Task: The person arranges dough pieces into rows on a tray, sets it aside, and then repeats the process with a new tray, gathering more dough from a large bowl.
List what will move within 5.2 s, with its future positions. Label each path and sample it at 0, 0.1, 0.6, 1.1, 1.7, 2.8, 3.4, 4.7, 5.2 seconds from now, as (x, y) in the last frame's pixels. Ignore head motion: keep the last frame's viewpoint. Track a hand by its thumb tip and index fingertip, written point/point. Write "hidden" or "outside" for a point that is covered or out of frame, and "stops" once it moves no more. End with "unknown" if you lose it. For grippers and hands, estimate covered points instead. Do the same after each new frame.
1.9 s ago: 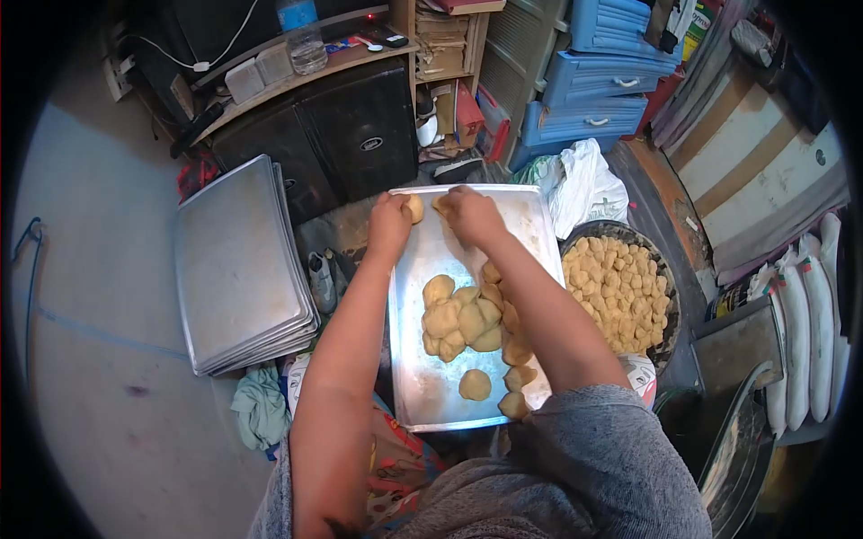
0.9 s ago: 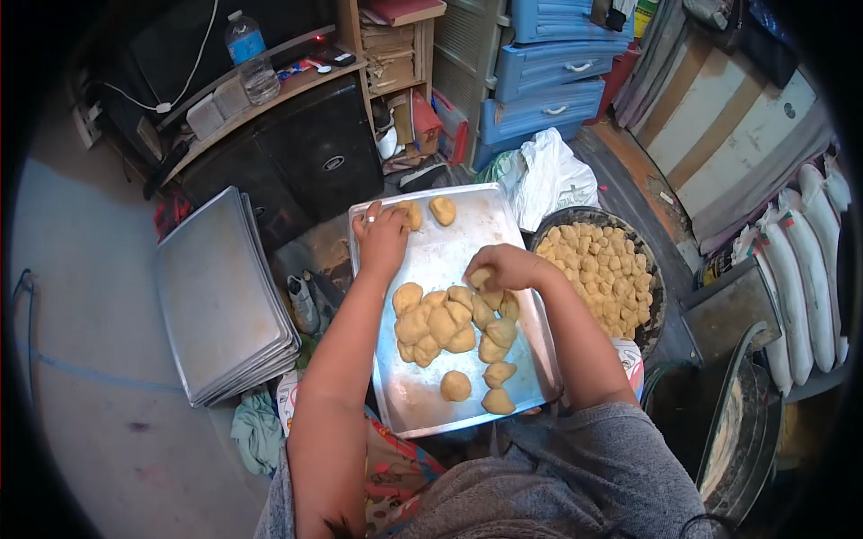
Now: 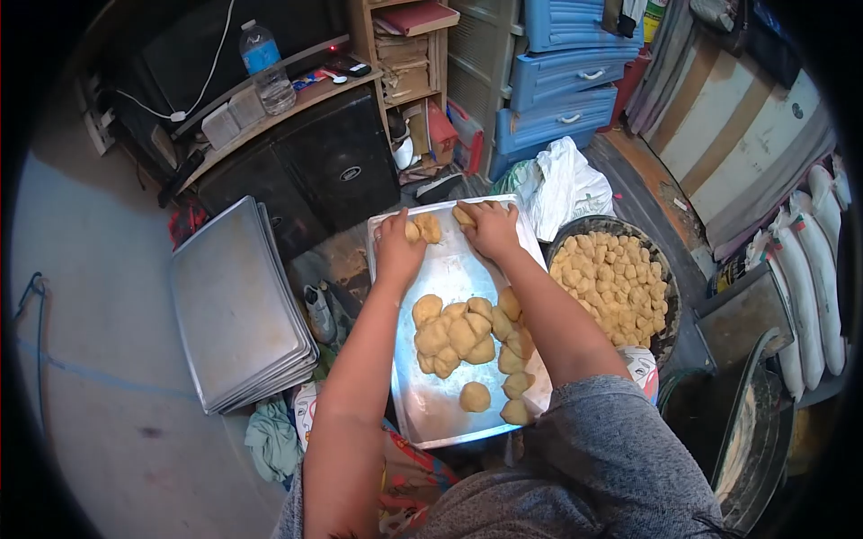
dough piece: (427, 309) (427, 309) (427, 309) (427, 309) (407, 279) (400, 276) (405, 276) (411, 268) (409, 265)
dough piece: hidden hidden hidden hidden (455, 257) (475, 258) stops
dough piece: hidden hidden hidden hidden hidden (509, 300) (501, 252) hidden hidden
left hand: (422, 238)/(406, 213) (425, 241)/(410, 215) (425, 234)/(413, 211) (401, 232)/(394, 222) (401, 283)/(399, 275) (446, 270)/(448, 250) (466, 275)/(463, 248) (417, 282)/(406, 260) (413, 270)/(401, 252)
right hand: (462, 232)/(461, 203) (466, 227)/(469, 197) (472, 231)/(474, 199) (494, 242)/(495, 214) (453, 275)/(455, 264) (510, 295)/(501, 269) (502, 259)/(503, 242) (449, 230)/(437, 215) (462, 216)/(446, 200)

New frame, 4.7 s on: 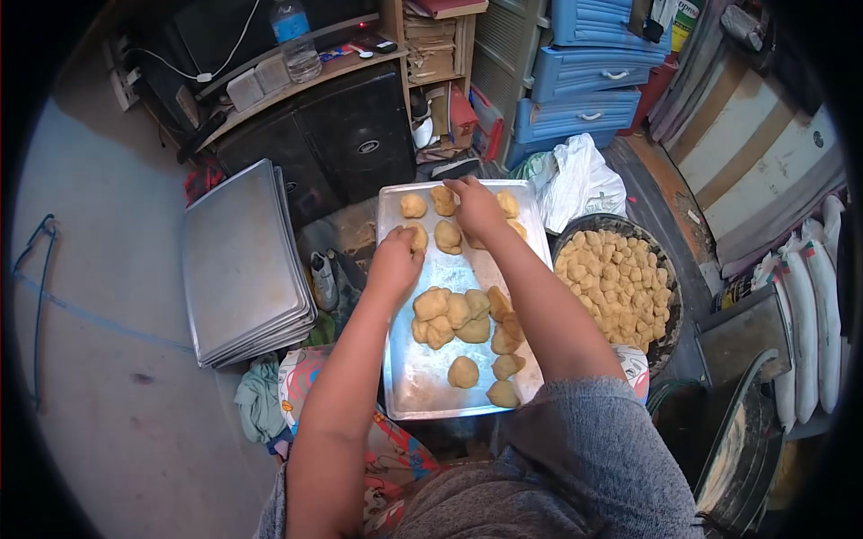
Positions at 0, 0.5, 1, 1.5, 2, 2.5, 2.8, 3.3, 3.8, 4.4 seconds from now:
dough piece: hidden hidden hidden hidden (436, 304) (410, 275) (413, 278) stops
dough piece: hidden hidden hidden hidden hidden hidden (460, 318) (480, 273) (486, 278) (486, 278)
left hand: (420, 252)/(412, 230) (417, 240)/(408, 222) (444, 256)/(441, 239) (439, 277)/(434, 259) (440, 311)/(434, 286) (413, 273)/(401, 264) (420, 280)/(407, 274) (455, 298)/(450, 276) (479, 301)/(481, 274) (432, 338)/(428, 329)
right hand: (457, 206)/(447, 190) (471, 194)/(457, 177) (492, 199)/(492, 182) (482, 254)/(480, 219) (494, 274)/(489, 253) (457, 286)/(451, 263) (460, 331)/(453, 305) (491, 296)/(499, 276) (511, 269)/(511, 253) (525, 312)/(530, 294)

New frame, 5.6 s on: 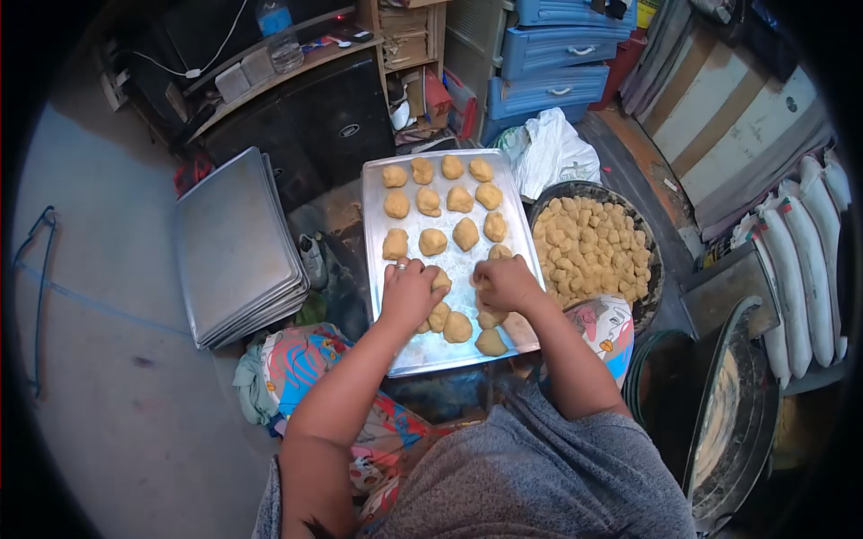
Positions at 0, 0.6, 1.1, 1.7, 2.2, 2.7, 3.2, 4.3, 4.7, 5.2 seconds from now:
dough piece: hidden hidden hidden (420, 329) (403, 321) (412, 323) (408, 329) (409, 327) (421, 330) (413, 330)
dough piece: (492, 316) (492, 316) (492, 316) (492, 316) (492, 316) (492, 316) (480, 303) (481, 310) stops
dough piece: hidden hidden hidden (510, 306) (528, 330) (528, 330) hidden (514, 299) (508, 307) (508, 307)
dough piece: (491, 342) (491, 342) (491, 342) (491, 342) (488, 341) (516, 302) hidden hidden (536, 298) hidden
left hand: (442, 291)/(437, 275) (468, 288)/(470, 276) (448, 312)/(449, 292) (427, 329)/(409, 321) (406, 321)/(393, 312) (427, 358)/(419, 336) (467, 338)/(459, 323) (425, 321)/(409, 307) (446, 332)/(415, 297) (411, 288)/(401, 274)
right hand: (481, 294)/(480, 276) (481, 272)/(483, 254) (501, 274)/(501, 260) (507, 297)/(509, 286) (490, 343)/(482, 326) (519, 297)/(512, 284) (480, 316)/(490, 294) (477, 334)/(479, 311) (554, 287)/(532, 283) (513, 278)/(523, 251)

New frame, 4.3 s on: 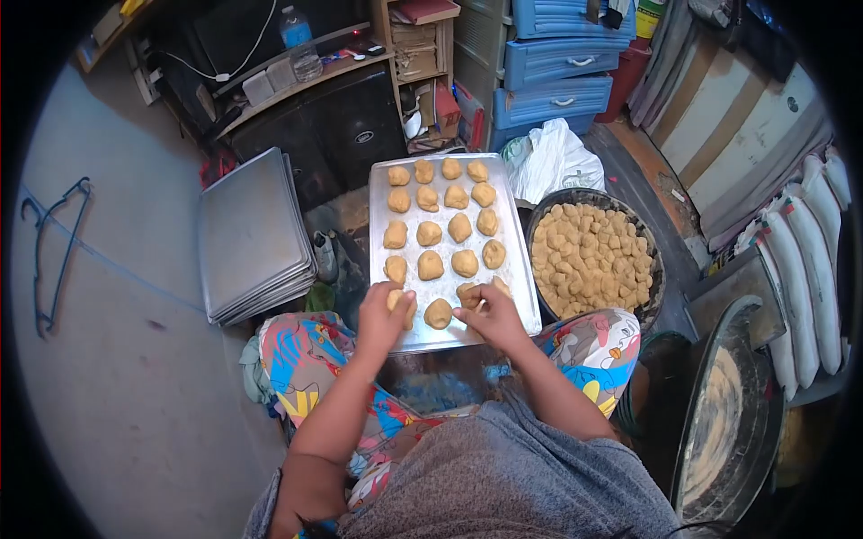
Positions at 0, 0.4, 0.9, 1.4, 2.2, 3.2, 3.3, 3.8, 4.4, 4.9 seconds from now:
left hand: (412, 298)/(400, 287) (430, 308)/(404, 276) (406, 274)/(398, 261) (401, 238)/(389, 227) (446, 320)/(441, 298) (403, 210)/(394, 197) (413, 199)/(399, 183) (421, 189)/(403, 175) (268, 239)/(253, 236) (243, 260)/(232, 257)
right hand: (459, 313)/(464, 294) (533, 272)/(514, 269) (502, 269)/(512, 244) (499, 268)/(501, 246) (492, 271)/(494, 247) (480, 300)/(488, 275) (474, 301)/(481, 276) (456, 280)/(465, 254) (302, 265)/(309, 243) (306, 260)/(313, 255)

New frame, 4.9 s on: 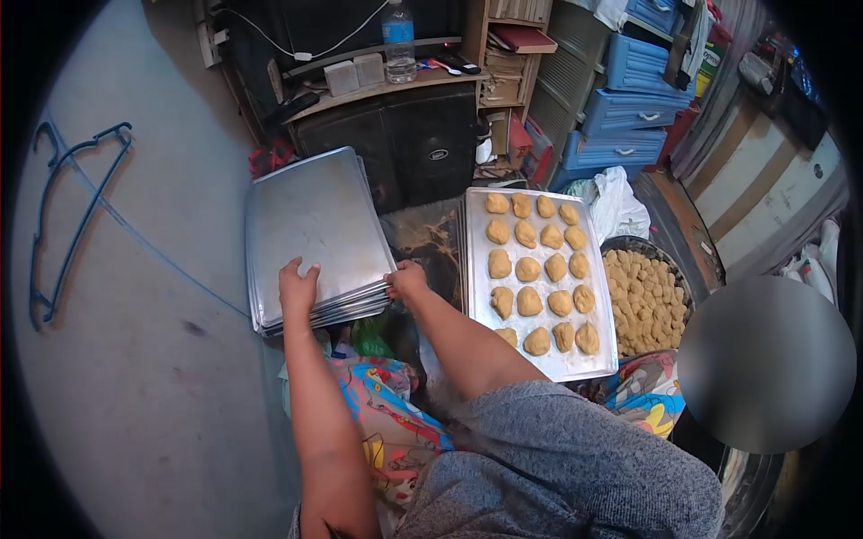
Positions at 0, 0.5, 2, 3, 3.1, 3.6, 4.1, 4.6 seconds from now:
metal baking tray: (317, 236) (321, 242) (538, 277) (568, 245) stops
left hand: (315, 267)/(297, 260) (264, 288)/(256, 294) (484, 283)/(462, 254) (631, 262)/(626, 245) (643, 260)/(638, 246) (634, 287)/(627, 277) (620, 297)/(613, 296) (629, 333)/(614, 311)
right hand: (383, 277)/(391, 272) (399, 257)/(402, 247) (694, 232)/(721, 195) (669, 271)/(671, 263) (665, 286)/(669, 279) (626, 322)/(630, 316) (618, 321)/(617, 312) (632, 337)/(633, 335)

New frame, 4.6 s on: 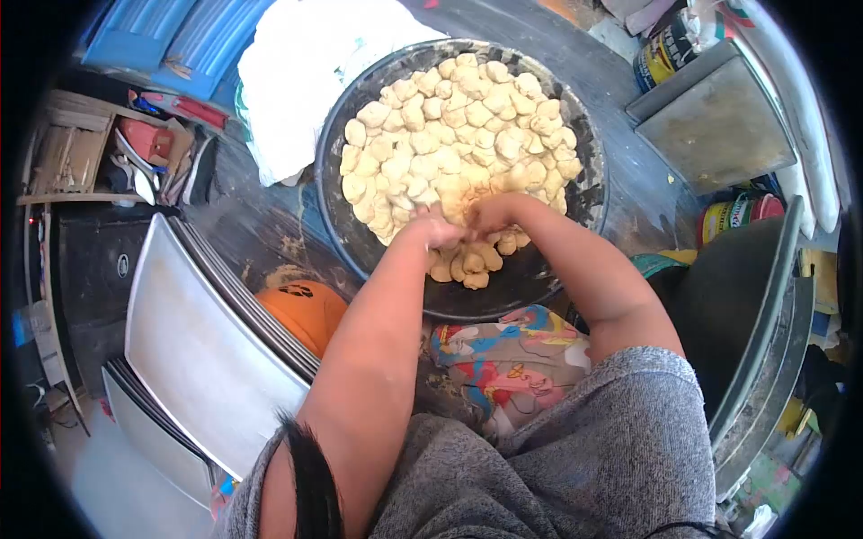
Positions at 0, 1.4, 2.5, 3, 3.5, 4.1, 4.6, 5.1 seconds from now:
left hand: (467, 232)/(427, 200) (459, 213)/(436, 197) (452, 222)/(426, 224) (430, 205)/(399, 201) (450, 226)/(423, 233) (452, 280)/(418, 228) (455, 278)/(414, 229) (456, 226)/(426, 194)
right hand: (476, 235)/(482, 214) (468, 226)/(486, 200) (465, 233)/(494, 236) (454, 221)/(461, 232) (477, 223)/(472, 242) (464, 235)/(456, 244) (456, 241)/(454, 243) (463, 209)/(440, 219)

